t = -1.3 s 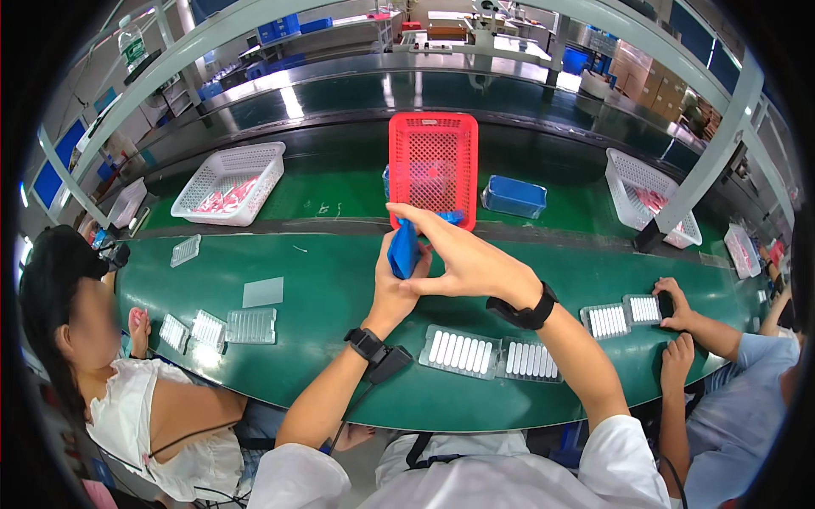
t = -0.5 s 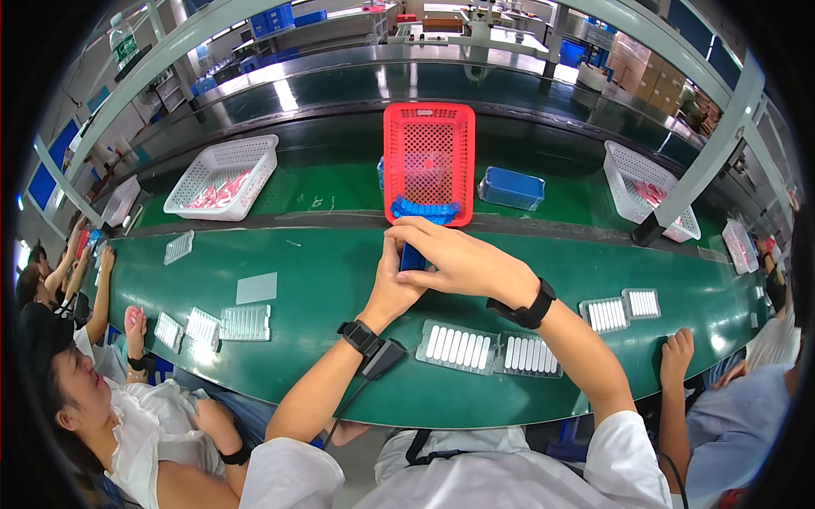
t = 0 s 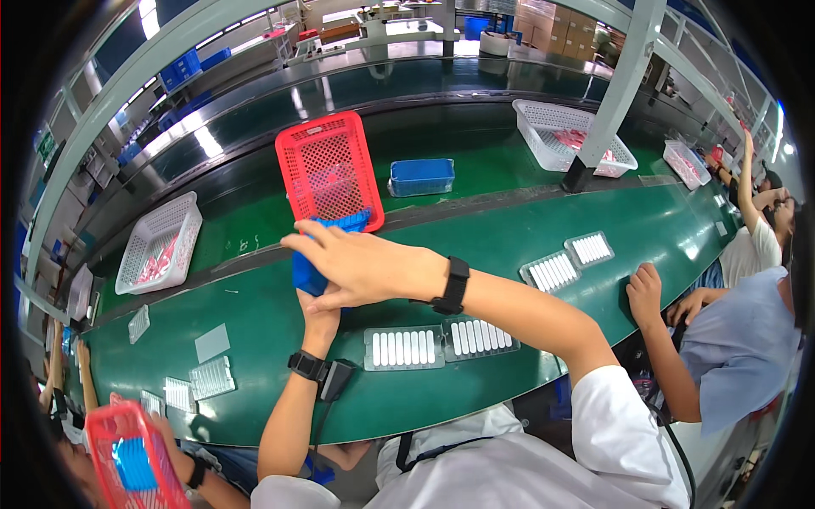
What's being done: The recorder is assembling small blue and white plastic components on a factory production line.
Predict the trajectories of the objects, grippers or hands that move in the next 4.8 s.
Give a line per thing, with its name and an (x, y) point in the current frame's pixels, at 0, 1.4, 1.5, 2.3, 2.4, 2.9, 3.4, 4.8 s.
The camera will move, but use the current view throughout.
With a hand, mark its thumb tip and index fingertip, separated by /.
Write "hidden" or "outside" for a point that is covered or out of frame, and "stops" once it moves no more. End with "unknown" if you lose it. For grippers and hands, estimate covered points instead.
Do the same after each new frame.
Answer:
stack of blue film sheets: (308, 272) (445, 250) (443, 250) (451, 249) stops
bundle of blue films with strips: (341, 223) (341, 223) (341, 223) (323, 211) (313, 194) (244, 301) (230, 331) hidden
clear ribbed plastic tray: (196, 379) (196, 379) (196, 379) (196, 379) (196, 379) (196, 379) (196, 379) (219, 377)
left hand: (347, 272)/(318, 243) (400, 287)/(401, 277) (400, 287)/(401, 278) (380, 270)/(385, 267) (382, 270)/(387, 267) (366, 273)/(370, 265) (390, 281)/(385, 271) (220, 396)/(211, 359)
right hand: (322, 303)/(305, 246) (466, 263)/(448, 227) (464, 265)/(446, 227) (353, 207)/(355, 205) (343, 200)/(347, 197) (287, 295)/(284, 293) (274, 327)/(282, 299) (512, 365)/(491, 314)

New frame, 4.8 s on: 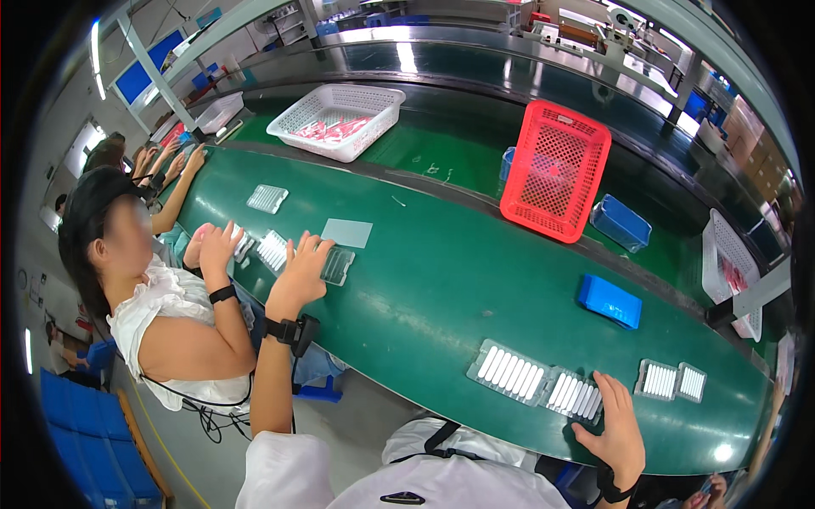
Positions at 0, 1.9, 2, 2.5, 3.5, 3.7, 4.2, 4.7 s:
clear ribbed plastic tray: (509, 372) (534, 381) (530, 380) (545, 375) stops
clear ribbed plastic tray: (573, 396) (588, 396) stops
clear ribbed plastic tray: (331, 265) (352, 202) stops
blue film sheet: hidden hidden hidden (583, 317) (505, 333) (530, 369) (585, 395) (584, 394)
left hand: (313, 279)/(330, 242) (499, 395)/(519, 351) (497, 394)/(512, 346) (489, 378)/(495, 354) (457, 331)/(456, 323) (479, 361)/(483, 349) (540, 393)/(541, 383) (541, 392)/(543, 377)
right hand: (578, 429)/(599, 376) (581, 425)/(613, 380) (592, 404)/(621, 359) (598, 340)/(605, 319) (610, 348)/(615, 352) (639, 358)/(647, 358) (605, 407)/(610, 397) (605, 404)/(609, 398)

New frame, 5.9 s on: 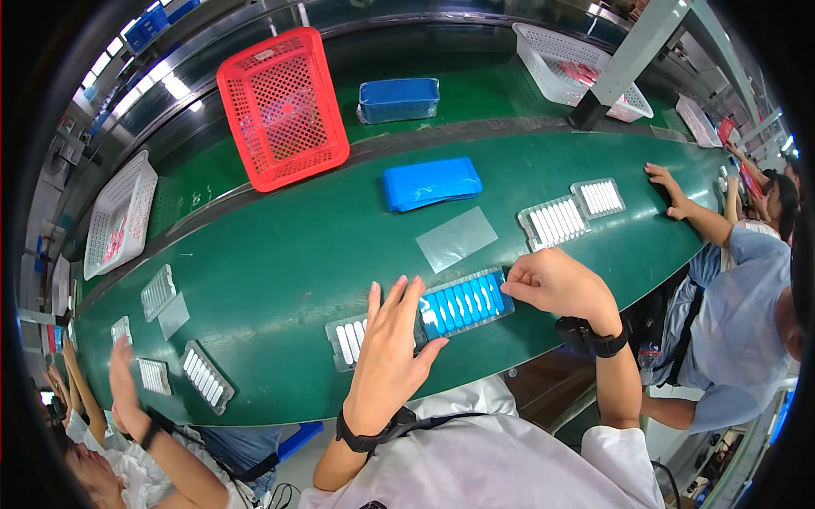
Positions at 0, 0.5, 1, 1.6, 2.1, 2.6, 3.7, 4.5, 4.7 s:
blue film sheet: (463, 304) (376, 265) (332, 241) (313, 245) stops
blue film sheet: hidden hidden hidden (396, 315) (366, 371) (379, 336) (377, 337) (343, 357) (367, 339)
left hand: (441, 341)/(419, 279) (347, 297)/(330, 255) (338, 285)/(338, 259) (373, 332)/(362, 313) (368, 333)/(368, 315) (340, 347)/(344, 338) (339, 346)/(339, 337) (330, 345)/(338, 346) (339, 347)/(343, 349)
right hand: (509, 289)/(517, 289) (414, 255)/(422, 256) (445, 182)/(449, 161) (429, 316)/(417, 277) (388, 316)/(381, 308) (470, 243)/(468, 229) (436, 333)/(441, 328) (364, 345)/(378, 341) (389, 334)/(402, 328)

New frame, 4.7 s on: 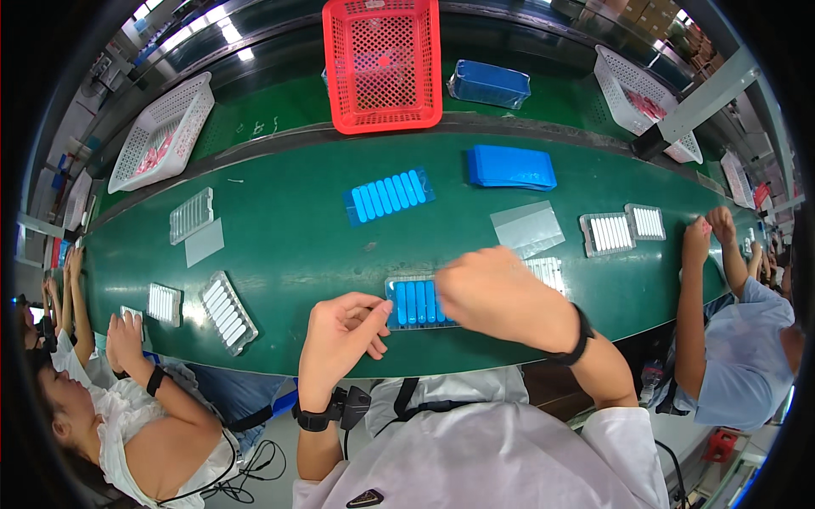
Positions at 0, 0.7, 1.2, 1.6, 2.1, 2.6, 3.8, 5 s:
clear ribbed plastic tray: (424, 303) (424, 303) (469, 331) (601, 320) hidden hidden hidden hidden
clear ribbed plastic tray: (541, 275) (541, 275) (535, 320) (652, 293) (670, 291) (670, 291) hidden hidden
clear ribbed plastic tray: (229, 312) (229, 312) (229, 312) (229, 312) (229, 312) (242, 320) (445, 297) (445, 297)
blue film sheet: (422, 303) (390, 245) (391, 192) stops
blue film sheet: hidden hidden hidden hidden hidden hidden (466, 363) (451, 297)
left hand: (388, 306)/(388, 310) (363, 263)/(351, 262) (445, 364)/(455, 310) (580, 340)/(596, 311) (378, 311)/(409, 254) (234, 341)/(238, 291) (423, 322)/(418, 305) (405, 310)/(404, 297)
right hand: (445, 303)/(458, 299) (424, 229)/(442, 230) (536, 338)/(517, 287) (651, 314)/(649, 274) (594, 327)/(586, 303) (527, 218)/(520, 193) (475, 315)/(447, 300) (524, 284)/(512, 253)

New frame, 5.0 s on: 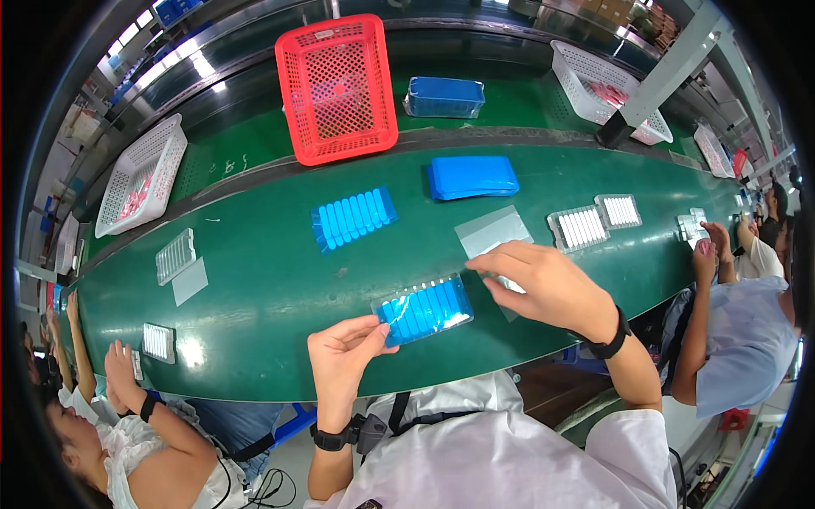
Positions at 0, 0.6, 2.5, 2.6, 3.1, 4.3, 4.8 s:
blue film sheet: (424, 312) (424, 313) (353, 217) stops
left hand: (383, 328)/(381, 316) (384, 327)/(384, 314) (277, 129)/(279, 144) (277, 132)/(278, 148) (293, 32)/(285, 34) (428, 370)/(426, 363) (507, 349)/(523, 329)
right hand: (494, 290)/(478, 262) (478, 309)/(453, 284) (259, 413)/(268, 420) (258, 410)/(264, 418) (220, 339)/(218, 340) (511, 306)/(504, 289) (333, 487)/(321, 470)

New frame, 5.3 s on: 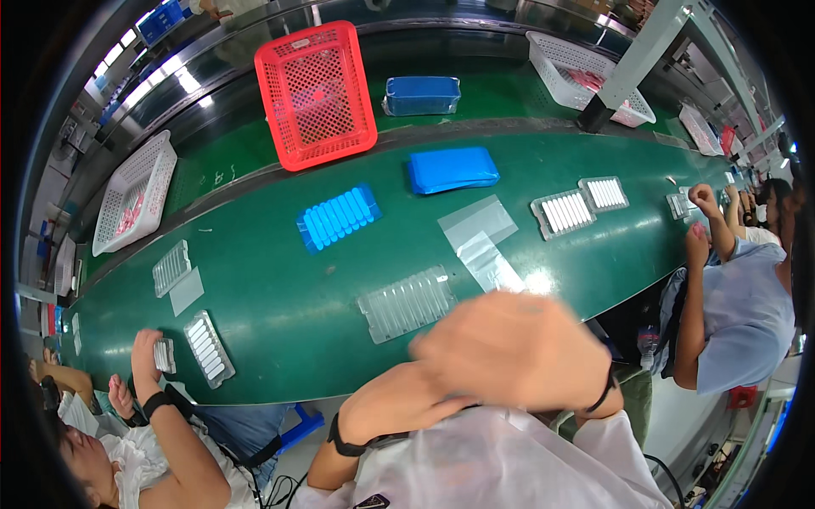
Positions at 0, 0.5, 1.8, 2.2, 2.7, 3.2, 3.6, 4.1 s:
clear ribbed plastic tray: (406, 303) (409, 303) (205, 242) stops
clear tray with white strips: (209, 349) (209, 349) (259, 308) (267, 324) (424, 309) stops
blue film sheet: hidden hidden hidden hidden (438, 253) (430, 340) (426, 348) (425, 304)
left hand: (462, 397)/(478, 378) (399, 345)/(369, 296) (249, 338)/(271, 285) (267, 347)/(268, 298) (433, 332)/(413, 282) (396, 314)/(387, 301) (402, 322)/(398, 303) (380, 323)/(380, 310)
right hand: (452, 363)/(448, 345) (553, 194)/(557, 172) (571, 233)/(562, 198) (471, 172)/(467, 144) (463, 259)/(456, 231) (443, 315)/(415, 275) (415, 313)/(407, 301) (513, 217)/(512, 210)

